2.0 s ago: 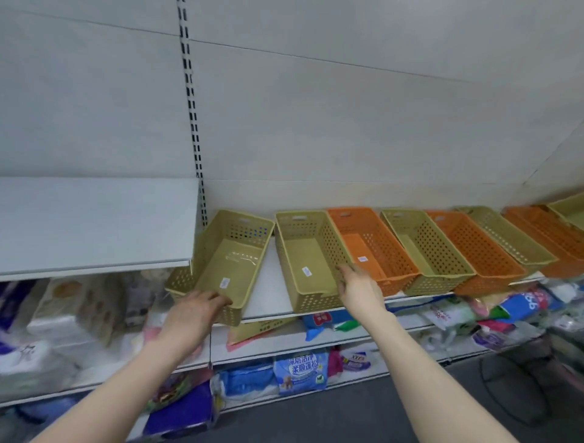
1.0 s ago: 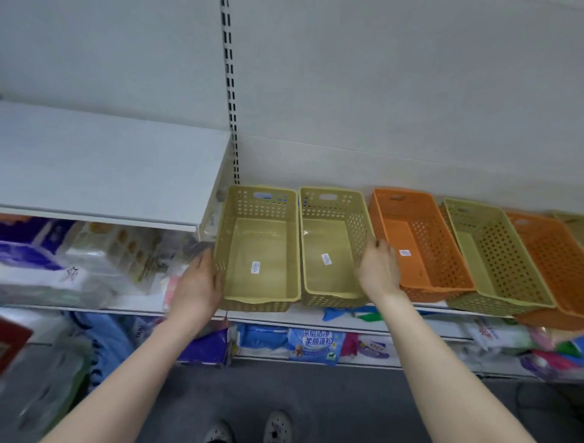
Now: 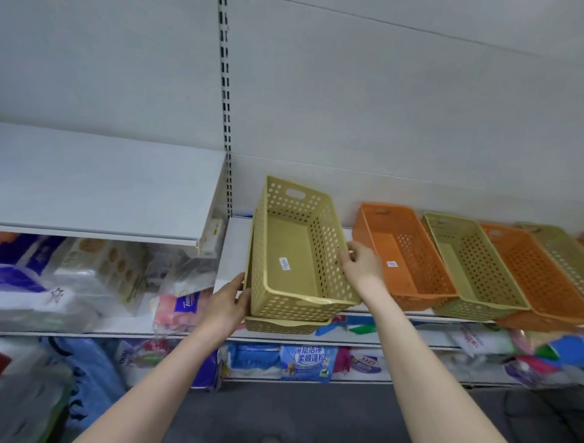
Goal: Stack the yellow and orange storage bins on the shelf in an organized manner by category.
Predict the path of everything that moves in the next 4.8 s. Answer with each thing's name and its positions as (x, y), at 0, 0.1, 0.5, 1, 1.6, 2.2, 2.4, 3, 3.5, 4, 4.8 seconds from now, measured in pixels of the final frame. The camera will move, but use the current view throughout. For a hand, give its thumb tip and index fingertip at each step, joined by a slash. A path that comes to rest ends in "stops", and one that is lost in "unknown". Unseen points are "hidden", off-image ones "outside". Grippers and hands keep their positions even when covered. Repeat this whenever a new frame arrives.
yellow perforated plastic bin: (274, 315) (269, 316) (292, 297) (306, 289) (283, 272) (278, 274) (278, 274) (278, 274) (278, 274) (278, 274) (297, 306)
yellow perforated plastic bin: (299, 251) (298, 253) (292, 269) (312, 266) (293, 261) (287, 263) (287, 263) (287, 263) (287, 263) (287, 263) (296, 286)
orange perforated plastic bin: (403, 255) (403, 255) (403, 255) (403, 255) (393, 258) (463, 223) (509, 237) (558, 259) (500, 264) (500, 258) (500, 258)
yellow perforated plastic bin: (472, 266) (472, 266) (472, 266) (472, 266) (472, 266) (472, 266) (472, 266) (453, 267) (438, 267) (440, 245) (362, 218)
left hand: (250, 284)/(249, 268) (246, 282)/(248, 270) (262, 275)/(262, 271) (288, 265)/(289, 268) (366, 255)/(352, 240) (370, 264)/(373, 245) (421, 261)/(416, 244) (436, 260)/(427, 254) (419, 264)/(411, 258) (419, 251)/(412, 245) (298, 275)/(292, 267)
right hand: (343, 251)/(339, 249) (341, 255)/(336, 254) (339, 271)/(334, 270) (357, 260)/(356, 273) (439, 254)/(435, 247) (511, 224)/(512, 225) (561, 236)/(563, 237) outside (543, 262)/(540, 259) (490, 230)/(479, 227) (413, 209)/(410, 216)

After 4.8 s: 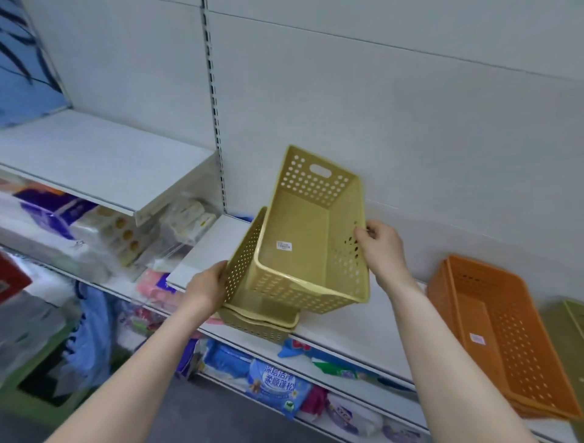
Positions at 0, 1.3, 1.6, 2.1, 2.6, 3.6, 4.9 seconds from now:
yellow perforated plastic bin: (255, 315) (368, 308) (467, 293) outside outside outside outside
yellow perforated plastic bin: (253, 292) (373, 298) (478, 285) outside outside outside outside
yellow perforated plastic bin: (310, 233) (386, 281) (521, 279) outside outside outside outside
yellow perforated plastic bin: (568, 338) (568, 338) (568, 338) (568, 338) (568, 338) outside outside
left hand: (226, 271)/(230, 264) (340, 265)/(353, 264) (435, 244)/(443, 244) outside outside outside outside
right hand: (358, 232)/(355, 240) (419, 308)/(414, 298) (544, 311)/(540, 295) outside outside outside outside

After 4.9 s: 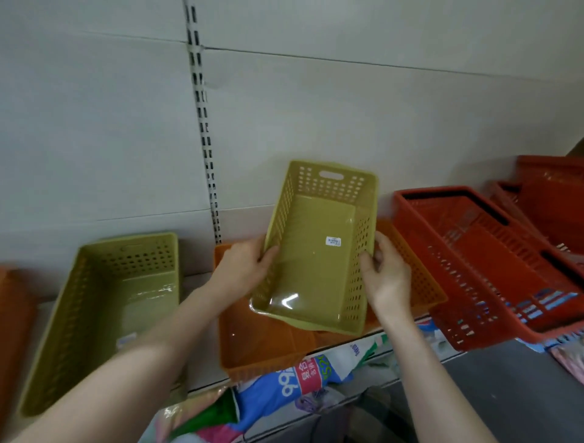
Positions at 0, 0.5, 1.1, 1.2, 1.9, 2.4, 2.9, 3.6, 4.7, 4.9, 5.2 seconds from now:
orange perforated plastic bin: (11, 329) (11, 329) (11, 329) (11, 329) (11, 329) outside outside (256, 203) (258, 293) (256, 297) (244, 304)
orange perforated plastic bin: (16, 352) (16, 352) (16, 352) (16, 352) (16, 352) (45, 362) (38, 316) (266, 234) (266, 330) (264, 339) (245, 351)
yellow perforated plastic bin: (319, 247) (148, 246) (116, 303) (114, 307) (136, 310) (107, 312) stops
orange perforated plastic bin: (255, 329) (255, 329) (255, 329) (255, 329) (255, 329) (255, 329) (255, 329) (255, 329) (267, 368) (266, 371) (251, 379)
orange perforated plastic bin: (342, 336) (342, 336) (342, 336) (342, 336) (342, 336) (342, 336) (342, 336) (342, 336) (342, 336) (342, 336) (326, 282)
left hand: (275, 245)/(272, 245) (36, 313)/(49, 304) (9, 311)/(62, 318) (16, 309)/(69, 319) outside outside outside (129, 289)/(132, 258) (229, 324)/(215, 280) (221, 330)/(209, 279) (215, 326)/(211, 293)
right hand: (364, 253)/(362, 235) (199, 241)/(183, 224) (167, 289)/(167, 271) (168, 288)/(173, 276) (159, 298)/(168, 264) outside outside (274, 236)/(268, 219) (295, 299)/(295, 288) (342, 288)/(348, 275) (373, 295)/(367, 279)

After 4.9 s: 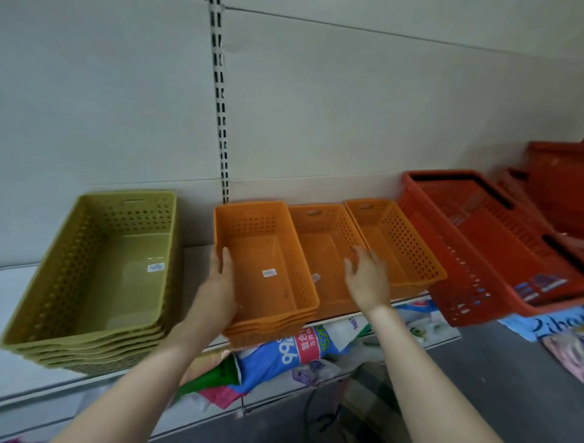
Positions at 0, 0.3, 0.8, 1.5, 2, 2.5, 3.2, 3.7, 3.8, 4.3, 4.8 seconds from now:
orange perforated plastic bin: (264, 265) (254, 270) (242, 271) (242, 271) (242, 271) (242, 271) (242, 271) (257, 273) (253, 272) (263, 297) (292, 327)
orange perforated plastic bin: (269, 306) (256, 315) (236, 324) (236, 324) (236, 324) (236, 324) (236, 324) (261, 322) (257, 323) (288, 331) (291, 334)
orange perforated plastic bin: (271, 333) (257, 340) (236, 344) (236, 344) (236, 344) (236, 344) (236, 344) (264, 345) (261, 344) (287, 340) (290, 345)
orange perforated plastic bin: (330, 256) (329, 256) (330, 253) (334, 267) (339, 271) (371, 297) (392, 305) (385, 280) (380, 266) (318, 256) (295, 327)
orange perforated plastic bin: (397, 245) (397, 245) (402, 249) (405, 281) (438, 203) (385, 224) (383, 266) (379, 246) (375, 229) (326, 214) (284, 270)
left hand: (231, 291)/(220, 243) (225, 287)/(222, 257) (351, 322)/(359, 307) (344, 315)/(353, 305) (347, 322)/(363, 308) (338, 294)/(338, 281) (354, 288)/(338, 276) (303, 323)/(270, 310) (280, 334)/(260, 325) (280, 323)/(276, 313) (244, 275)/(250, 281)
right hand: (347, 259)/(354, 248) (377, 269)/(371, 253) (414, 279)/(420, 299) (458, 308)/(453, 301) (496, 231)/(486, 230) (430, 247)/(420, 248) (400, 265)/(394, 265) (399, 237)/(396, 247) (403, 224)/(398, 230) (363, 221)/(356, 222) (318, 258)/(306, 257)

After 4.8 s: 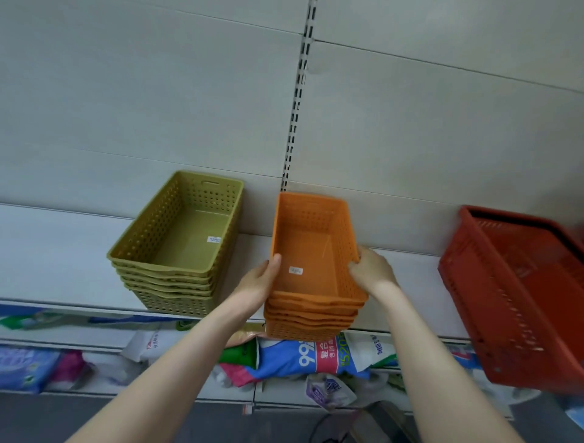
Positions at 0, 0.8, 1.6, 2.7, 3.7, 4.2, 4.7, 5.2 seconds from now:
yellow perforated plastic bin: (167, 290) (167, 290) (167, 290) (303, 223) (329, 297) (334, 288) (330, 254) (343, 255)
yellow perforated plastic bin: (165, 282) (165, 282) (165, 282) (299, 207) (329, 288) (335, 278) (332, 242) (344, 244)
orange perforated plastic bin: (312, 310) (319, 314) (280, 311) (280, 311) (280, 311) (303, 293) (296, 269) (313, 261)
yellow perforated plastic bin: (163, 275) (163, 275) (163, 275) (308, 193) (333, 281) (339, 271) (339, 234) (349, 236)
orange perforated plastic bin: (310, 317) (316, 323) (281, 320) (281, 320) (281, 320) (305, 303) (296, 278) (312, 270)
yellow perforated plastic bin: (172, 304) (172, 304) (172, 304) (300, 245) (327, 306) (333, 297) (328, 264) (341, 266)
yellow perforated plastic bin: (181, 225) (181, 225) (197, 225) (352, 130) (351, 228) (352, 223) (364, 218) (375, 220)
orange perforated plastic bin: (308, 330) (311, 335) (289, 335) (289, 335) (289, 335) (310, 324) (304, 301) (314, 293)
orange perforated plastic bin: (314, 301) (327, 303) (279, 301) (279, 301) (279, 301) (306, 287) (298, 262) (316, 256)
orange perforated plastic bin: (315, 249) (336, 255) (294, 289) (294, 289) (294, 289) (309, 282) (302, 255) (319, 251)
left hand: (282, 251)/(285, 264) (280, 266)/(278, 275) (161, 239)/(151, 219) (249, 115)/(283, 126) (303, 225)/(312, 221) (315, 227)/(310, 219) (315, 279)/(318, 257) (299, 247)/(298, 228)
right hand: (351, 260)/(340, 258) (345, 254)/(347, 256) (241, 224)/(256, 210) (391, 168)/(379, 155) (383, 256)/(381, 238) (425, 241)/(437, 244) (450, 245)/(457, 248) (373, 290)/(408, 286)

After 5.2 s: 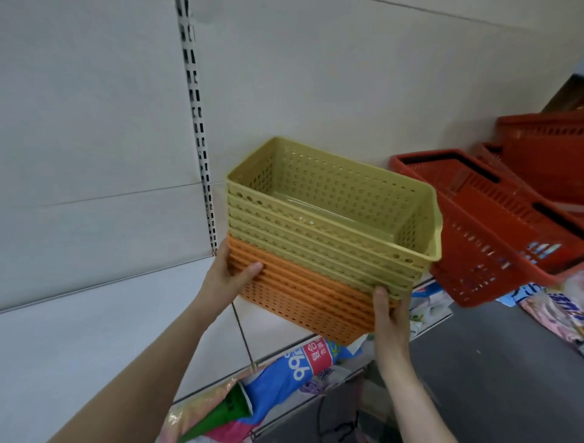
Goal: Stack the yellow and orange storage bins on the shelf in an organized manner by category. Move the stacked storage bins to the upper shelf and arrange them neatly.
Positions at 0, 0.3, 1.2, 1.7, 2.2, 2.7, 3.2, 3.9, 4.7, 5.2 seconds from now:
yellow perforated plastic bin: (315, 253) (332, 237) (107, 324) hidden hidden hidden hidden hidden hidden hidden
yellow perforated plastic bin: (318, 242) (335, 224) (84, 286) hidden hidden hidden hidden hidden hidden hidden
orange perforated plastic bin: (306, 287) (325, 279) outside hidden hidden hidden hidden hidden hidden hidden
yellow perforated plastic bin: (320, 230) (339, 209) (54, 239) hidden hidden hidden hidden hidden hidden hidden
orange perforated plastic bin: (304, 295) (322, 290) outside hidden hidden hidden hidden hidden hidden hidden
yellow perforated plastic bin: (312, 263) (329, 249) (121, 369) hidden hidden hidden hidden hidden hidden hidden
yellow perforated plastic bin: (330, 199) (347, 183) outside hidden hidden hidden hidden hidden hidden hidden
orange perforated plastic bin: (303, 312) (317, 311) outside hidden hidden hidden hidden hidden hidden hidden
orange perforated plastic bin: (308, 279) (327, 269) outside hidden hidden hidden hidden hidden hidden hidden
orange perforated plastic bin: (309, 271) (330, 259) outside hidden hidden hidden hidden hidden hidden hidden
left hand: (263, 265)/(249, 239) (268, 266)/(251, 239) outside unknown
right hand: (377, 286)/(400, 262) (389, 266)/(405, 241) (289, 323)/(315, 259) unknown

